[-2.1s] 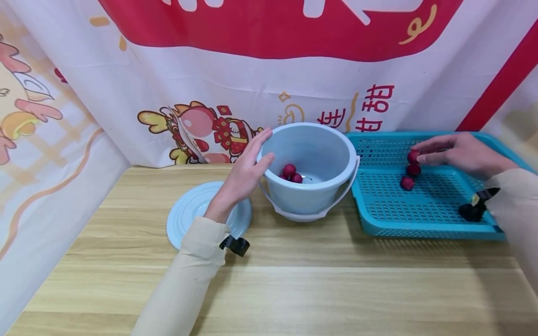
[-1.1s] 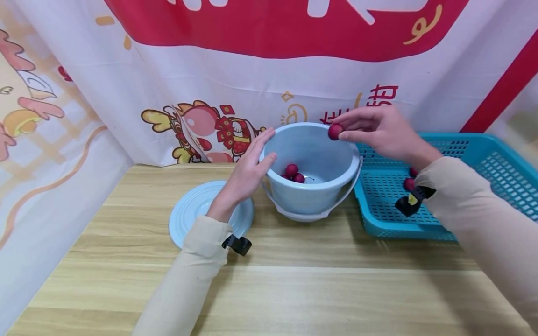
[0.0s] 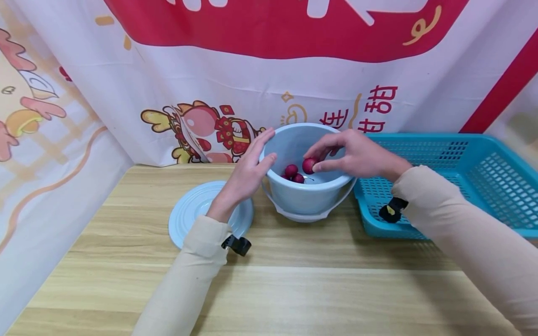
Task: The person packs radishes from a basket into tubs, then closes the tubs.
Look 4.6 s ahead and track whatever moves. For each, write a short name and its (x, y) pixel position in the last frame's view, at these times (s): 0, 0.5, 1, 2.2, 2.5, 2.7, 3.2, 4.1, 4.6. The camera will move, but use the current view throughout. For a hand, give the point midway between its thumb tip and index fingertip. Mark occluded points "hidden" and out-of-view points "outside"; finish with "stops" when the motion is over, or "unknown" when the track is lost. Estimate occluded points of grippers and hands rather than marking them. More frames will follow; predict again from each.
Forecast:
red radish: (308, 165) (308, 167) (308, 168) (310, 178) stops
right hand: (306, 163) (306, 165) (305, 166) (306, 167) (306, 166) (310, 161) (355, 136) (410, 153) (414, 164)

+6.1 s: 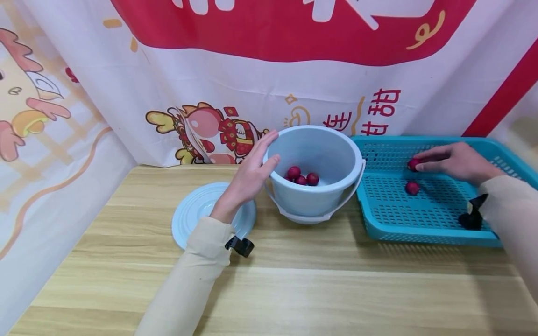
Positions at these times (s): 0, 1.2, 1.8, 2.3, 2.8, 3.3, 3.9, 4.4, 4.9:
red radish: (414, 164) (366, 129) (327, 133) (310, 142) (310, 147) (310, 148) (310, 150) (315, 161) (321, 172)
right hand: (410, 164) (364, 126) (325, 130) (308, 141) (307, 147) (306, 148) (306, 149) (308, 150) (314, 145)

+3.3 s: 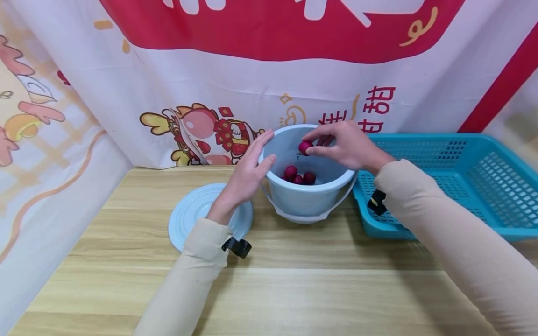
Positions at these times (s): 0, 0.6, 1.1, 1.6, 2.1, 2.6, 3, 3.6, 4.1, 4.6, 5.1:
red radish: (305, 147) (304, 149) (310, 160) (316, 171) (322, 182) stops
red radish: (408, 185) (408, 185) (408, 185) (408, 185) (408, 185) (408, 185) (408, 185) (409, 184) (408, 185) (404, 174) (391, 160)
right hand: (301, 148) (301, 148) (303, 149) (308, 144) (361, 132) (395, 157) (402, 171) (404, 181) (401, 182) (396, 172) (385, 159)

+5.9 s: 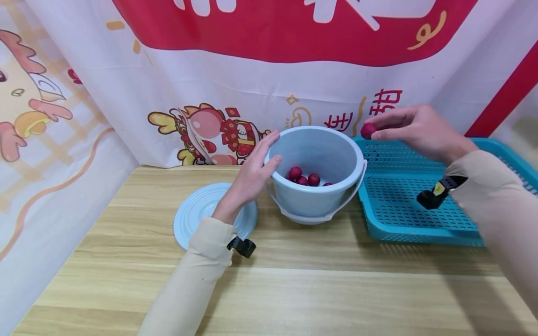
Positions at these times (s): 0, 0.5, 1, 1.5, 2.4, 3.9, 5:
red radish: (368, 131) (335, 128) (316, 134) (315, 138) (316, 139) hidden hidden
right hand: (366, 130) (331, 126) (311, 132) (311, 140) (311, 141) (285, 131) (213, 174)

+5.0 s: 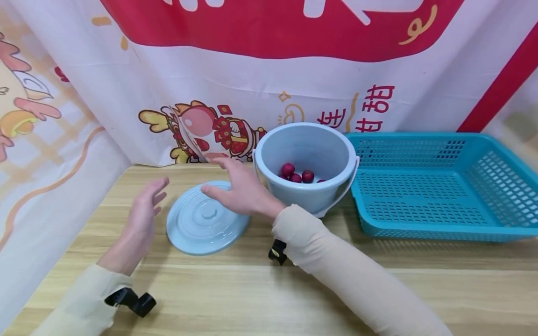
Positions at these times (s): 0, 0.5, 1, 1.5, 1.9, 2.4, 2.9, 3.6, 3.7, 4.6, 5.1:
light blue round lid: (208, 217) (208, 217) (205, 218) (205, 218) (205, 218) (205, 219) (205, 220) (206, 214) (205, 213) (191, 199) (182, 162)
left hand: (161, 177) (161, 190) (168, 188) (174, 195) (177, 206) (176, 202) (180, 199) (175, 201) (177, 200) (150, 190) (152, 149)
right hand: (204, 173) (214, 196) (222, 207) (225, 206) (225, 206) (225, 205) (225, 204) (223, 203) (223, 203) (209, 187) (198, 150)

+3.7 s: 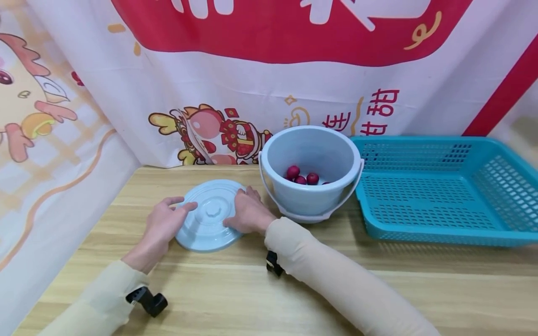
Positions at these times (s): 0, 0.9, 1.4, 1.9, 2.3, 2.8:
light blue round lid: (212, 214) (199, 200) (191, 164) (246, 142) (296, 147) (310, 151)
left hand: (184, 200) (158, 191) (162, 151) (217, 132) (270, 137) (288, 143)
right hand: (229, 204) (216, 188) (207, 152) (261, 132) (307, 139) (321, 145)

